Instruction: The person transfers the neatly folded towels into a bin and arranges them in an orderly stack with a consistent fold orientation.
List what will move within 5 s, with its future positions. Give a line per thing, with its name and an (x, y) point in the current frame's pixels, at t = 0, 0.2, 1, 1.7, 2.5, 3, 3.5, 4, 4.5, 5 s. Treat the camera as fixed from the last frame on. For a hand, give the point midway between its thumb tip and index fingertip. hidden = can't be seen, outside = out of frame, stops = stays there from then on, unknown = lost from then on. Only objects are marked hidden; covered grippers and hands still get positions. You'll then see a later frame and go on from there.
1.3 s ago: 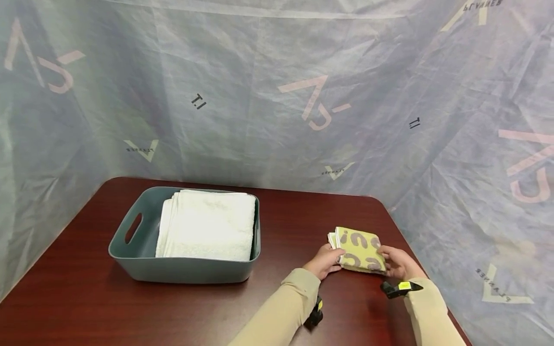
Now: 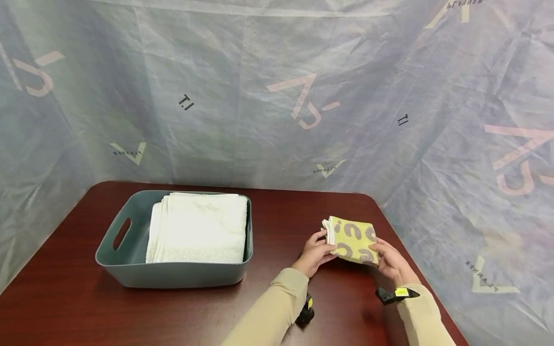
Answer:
folded yellow patterned towel: (353, 239) (353, 238) (358, 230) (363, 223) (364, 216) (362, 211) (358, 207) (351, 203) (340, 201) (328, 196)
left hand: (334, 240) (334, 237) (337, 229) (340, 222) (339, 214) (337, 209) (333, 204) (325, 201) (313, 197) (300, 192)
right hand: (370, 243) (371, 240) (378, 232) (382, 227) (384, 219) (382, 214) (378, 209) (370, 206) (361, 202) (349, 196)

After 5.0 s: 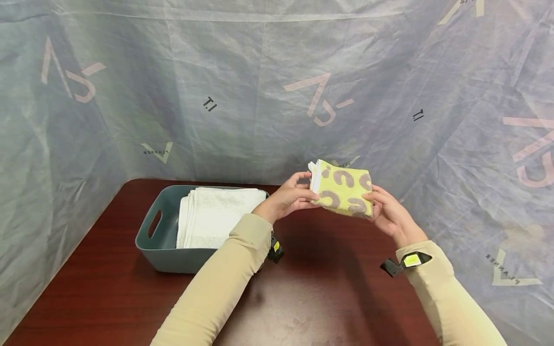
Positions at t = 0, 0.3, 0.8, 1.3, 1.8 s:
folded yellow patterned towel: (343, 189) (336, 188) (327, 185) (314, 183) hidden
left hand: (316, 185) (309, 183) (299, 181) (286, 178) unknown
right hand: (363, 189) (357, 187) (348, 185) (335, 182) unknown

